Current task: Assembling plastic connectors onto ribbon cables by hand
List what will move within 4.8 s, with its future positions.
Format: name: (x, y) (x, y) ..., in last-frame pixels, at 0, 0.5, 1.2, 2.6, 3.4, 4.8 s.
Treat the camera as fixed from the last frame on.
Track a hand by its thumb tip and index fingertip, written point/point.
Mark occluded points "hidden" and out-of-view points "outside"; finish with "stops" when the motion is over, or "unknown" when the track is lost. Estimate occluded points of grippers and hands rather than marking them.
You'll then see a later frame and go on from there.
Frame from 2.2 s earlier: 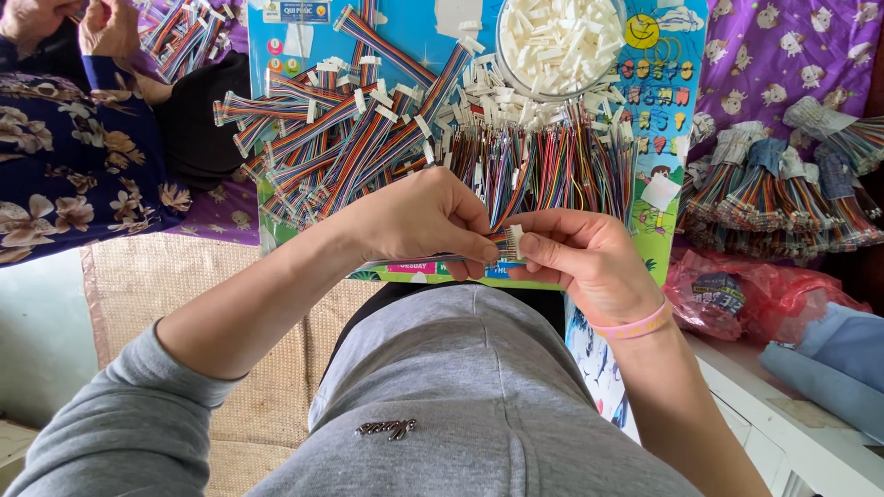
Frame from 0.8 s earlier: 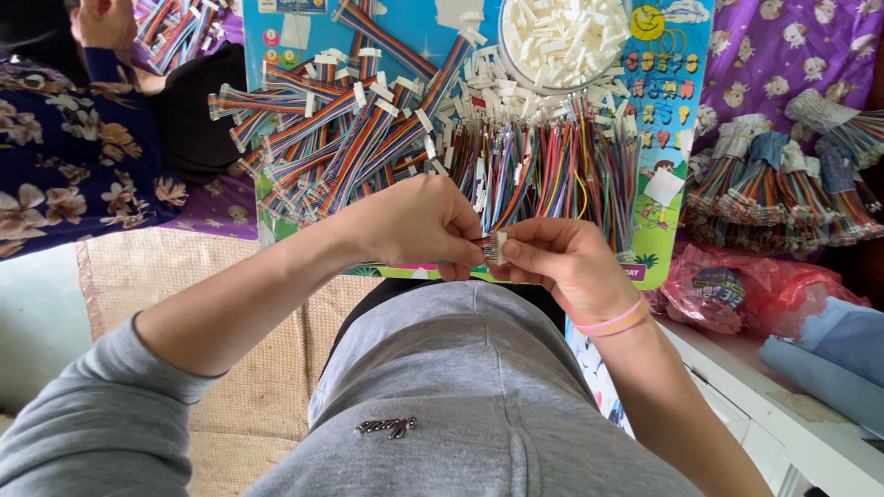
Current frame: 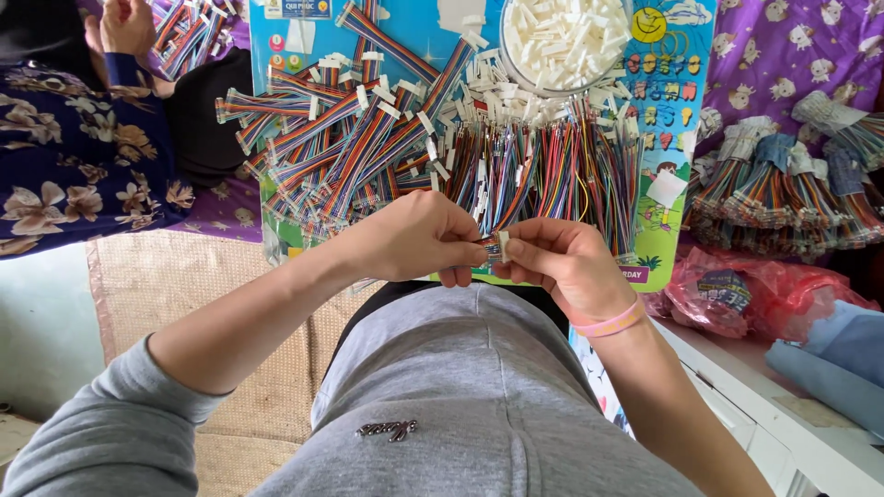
rainbow ribbon cable: (428, 260) (428, 258) (426, 242) (431, 247) (432, 246) (365, 145)
white plastic connector: (503, 247) (501, 236) (499, 225) (500, 231) (499, 228) hidden
left hand: (480, 256)/(476, 272) (486, 243)/(484, 267) (476, 229)/(479, 252) (483, 226)/(472, 240) (482, 229)/(461, 238) (391, 143)/(388, 125)
right hand: (503, 248)/(499, 240) (504, 234)/(501, 227) (501, 228)/(497, 223) (499, 228)/(495, 221) (497, 226)/(492, 221) outside/(557, 13)

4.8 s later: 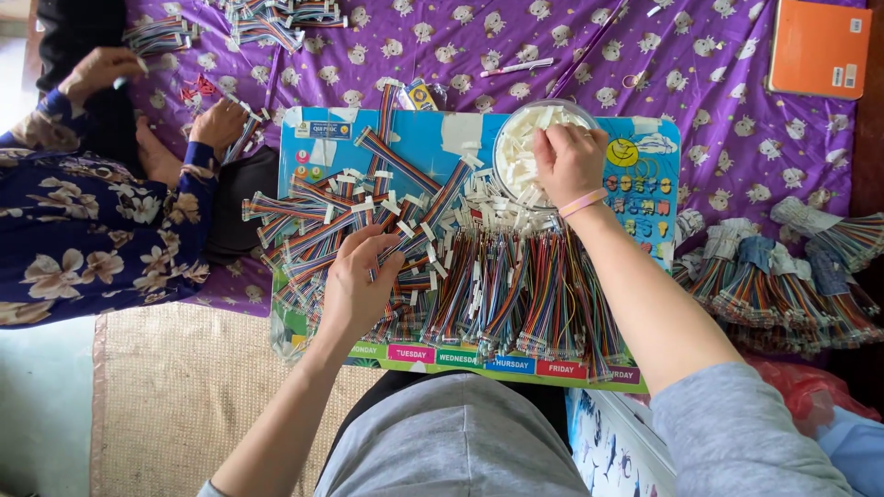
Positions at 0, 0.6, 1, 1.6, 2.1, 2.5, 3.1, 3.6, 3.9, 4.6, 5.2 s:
rainbow ribbon cable: (373, 273) (380, 300) stops
rainbow ribbon cable with white connector: (441, 202) (427, 150) (355, 284) stops
handful of white plastic connectors: (555, 142) (595, 132) (591, 170) (617, 241) (591, 154) (600, 155) (637, 337) (624, 375) (615, 401) (581, 351) (572, 353)
rainbow ribbon cable: hidden hidden hidden hidden hidden hidden hidden (603, 313) (599, 326) (489, 327) (516, 263)
left hand: (397, 256)/(396, 239) (426, 162)/(427, 157) (348, 259)/(342, 253) (394, 244)/(398, 237) (375, 273)/(384, 266) (399, 268)/(404, 259) (425, 265)/(430, 264) (464, 281)/(468, 284) (523, 331)/(525, 332) (450, 355)/(462, 366) (505, 329)/(501, 334)
right hand: (533, 132)/(546, 145) (613, 88)/(596, 102) (609, 127)/(591, 140) (644, 195)/(626, 212) (641, 96)/(608, 118) (624, 108)/(612, 124) (633, 318)/(620, 326) (590, 370)/(596, 369) (602, 369)/(592, 367) (576, 317)/(564, 308) (524, 336)/(515, 336)

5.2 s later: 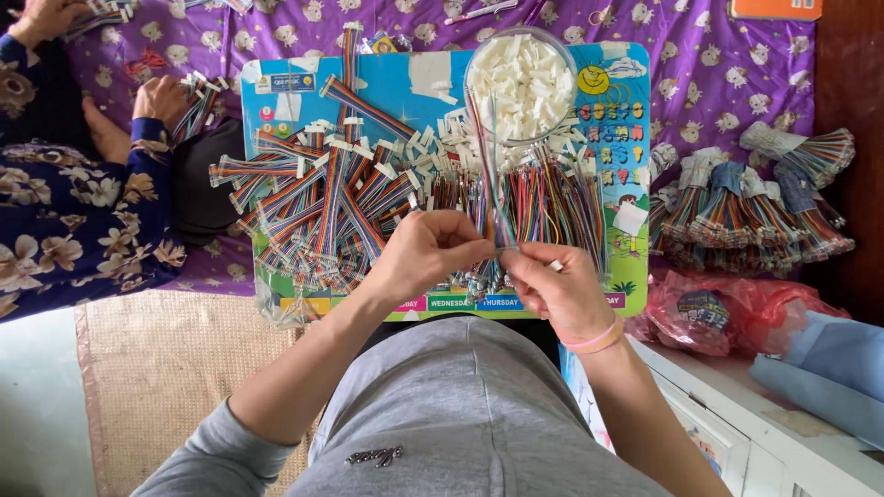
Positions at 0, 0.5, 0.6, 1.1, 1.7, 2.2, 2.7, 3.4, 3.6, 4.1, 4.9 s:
handful of white plastic connectors: (555, 271) (543, 268) (543, 267) (546, 270) (581, 241) (556, 232) (557, 238) (531, 238) stops
rainbow ribbon cable: (493, 186) (481, 186) (481, 179) (482, 190) (472, 261) (455, 279) (457, 288) (436, 271) (452, 283) (449, 265) (438, 274)
white plastic connector: hidden hidden hidden hidden hidden hidden hidden hidden hidden (501, 202) (488, 224)
left hand: (488, 250)/(484, 257) (500, 222)/(507, 230) (500, 221)/(510, 230) (496, 204)/(508, 217) (514, 206)/(514, 225) (502, 234)/(500, 252) (501, 250)/(499, 268) (477, 234)/(484, 238) (492, 260)/(501, 262) (494, 234)/(501, 242) (491, 266)/(496, 267)
right hand: (507, 261)/(499, 263) (495, 262)/(499, 273) (493, 262)/(499, 274) (492, 261)/(503, 277) (530, 218)/(525, 257) (511, 214)/(496, 207) (507, 206)/(512, 254) (540, 209)/(504, 199) (519, 209)/(502, 206) (504, 205)/(484, 194) (495, 232)/(479, 227)

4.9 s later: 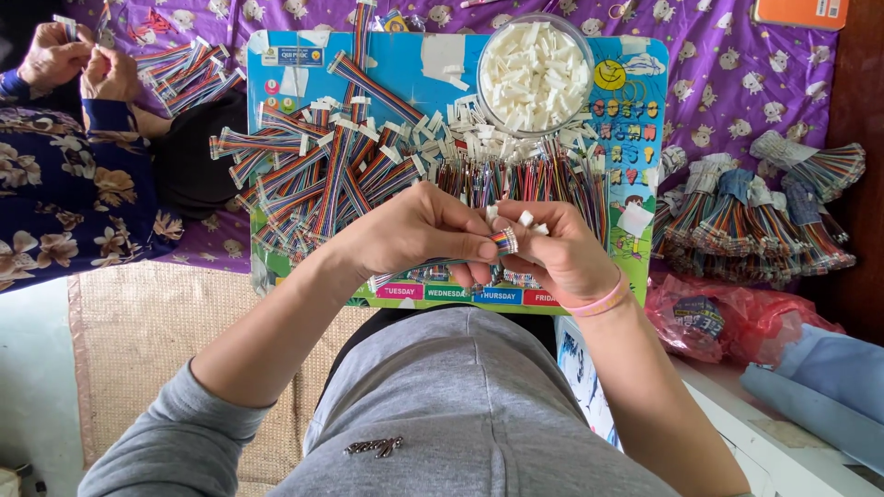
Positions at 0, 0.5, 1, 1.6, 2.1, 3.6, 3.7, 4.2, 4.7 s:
handful of white plastic connectors: (529, 232) (541, 242) (546, 246) (543, 250) (534, 242) (520, 258) (521, 253) (519, 256) (650, 297)
rainbow ribbon cable: (439, 262) (409, 250) (403, 249) (407, 257) (412, 259) (407, 266) (408, 264) (414, 252) (338, 174)
white plastic connector: (493, 215) (495, 228) (492, 236) (490, 238) (484, 244) (470, 254) (473, 249) (476, 237) (368, 132)
left hand: (494, 258)/(499, 260) (474, 250)/(475, 252) (471, 250)/(473, 255) (472, 253)/(472, 259) (472, 256)/(469, 267) (454, 259)/(454, 281) (459, 254)/(456, 277) (464, 240)/(445, 258) (377, 179)/(368, 138)
right hand: (500, 224)/(484, 218) (505, 232)/(495, 213) (503, 240)/(494, 225) (497, 242)/(490, 232) (485, 247)/(486, 238) (469, 250)/(466, 249) (470, 248)/(471, 246) (479, 241)/(480, 236) (646, 248)/(631, 255)

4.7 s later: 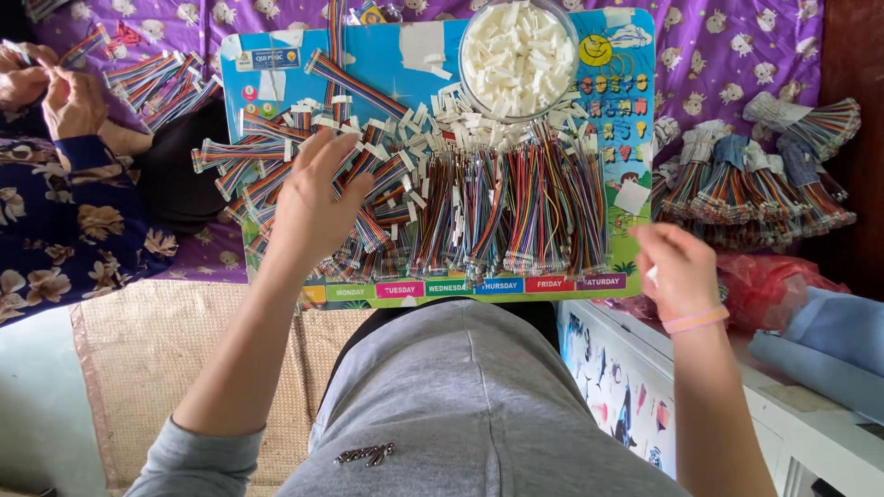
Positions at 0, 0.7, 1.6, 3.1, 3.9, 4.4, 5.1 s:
handful of white plastic connectors: (653, 275) hidden (535, 287) (532, 296) (547, 256) (545, 260) (545, 268)
rainbow ribbon cable: hidden (587, 215) (489, 164) (475, 176) (464, 267) (465, 274) (461, 279)
left hand: (366, 179)/(353, 138) (447, 211)/(451, 183) (521, 234)/(530, 249) (501, 208)/(511, 219) (510, 231)/(503, 248) (495, 247)/(493, 259) (500, 255)/(496, 267)
right hand: (646, 225)/(631, 234) (586, 269)/(606, 273) (510, 249)/(516, 267) (494, 258)/(514, 298) (506, 198)/(500, 209) (505, 198)/(501, 224) (504, 209)/(495, 229)

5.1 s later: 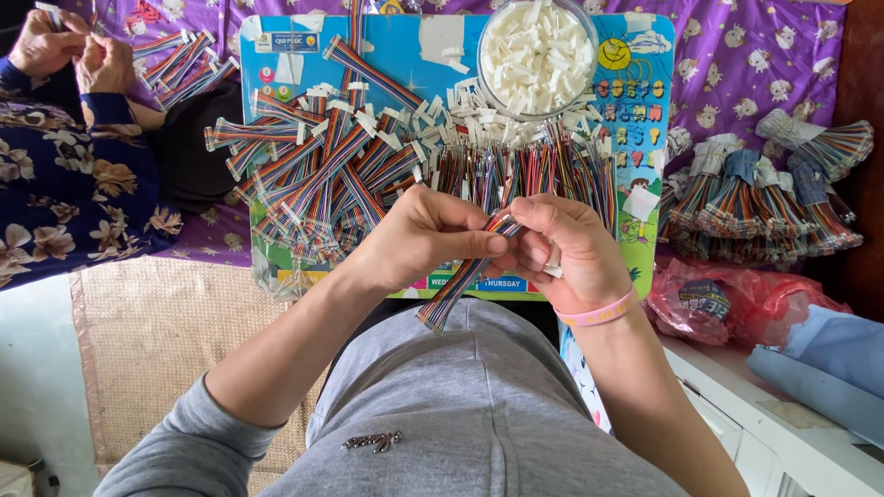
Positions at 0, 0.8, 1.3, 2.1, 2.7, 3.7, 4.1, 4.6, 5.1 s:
handful of white plastic connectors: (552, 264) (531, 265) (552, 263) (532, 250) (530, 267) (534, 270) (540, 271) (545, 267) (540, 258)
rainbow ribbon cable: (468, 269) (466, 276) (465, 255) (445, 271) (442, 266) (402, 270) (405, 271) (410, 272) (416, 270)
white plastic connector: hidden hidden hidden (511, 217) hidden (493, 253) (496, 255) (495, 253) (490, 251)
left hand: (509, 248)/(504, 259) (513, 258)/(509, 264) (511, 227)/(510, 238) (500, 256)/(499, 262) (496, 256)/(497, 258) (470, 277)/(474, 275) (477, 275)/(480, 273) (471, 268)/(476, 268) (476, 258)/(479, 265)
right hand: (516, 203)/(505, 222) (507, 204)/(506, 220) (533, 184)/(522, 240) (516, 227)/(498, 209) (502, 244)/(482, 230) (506, 259)/(493, 245) (505, 260)/(495, 249) (500, 257)/(494, 246) (489, 254)/(492, 243)

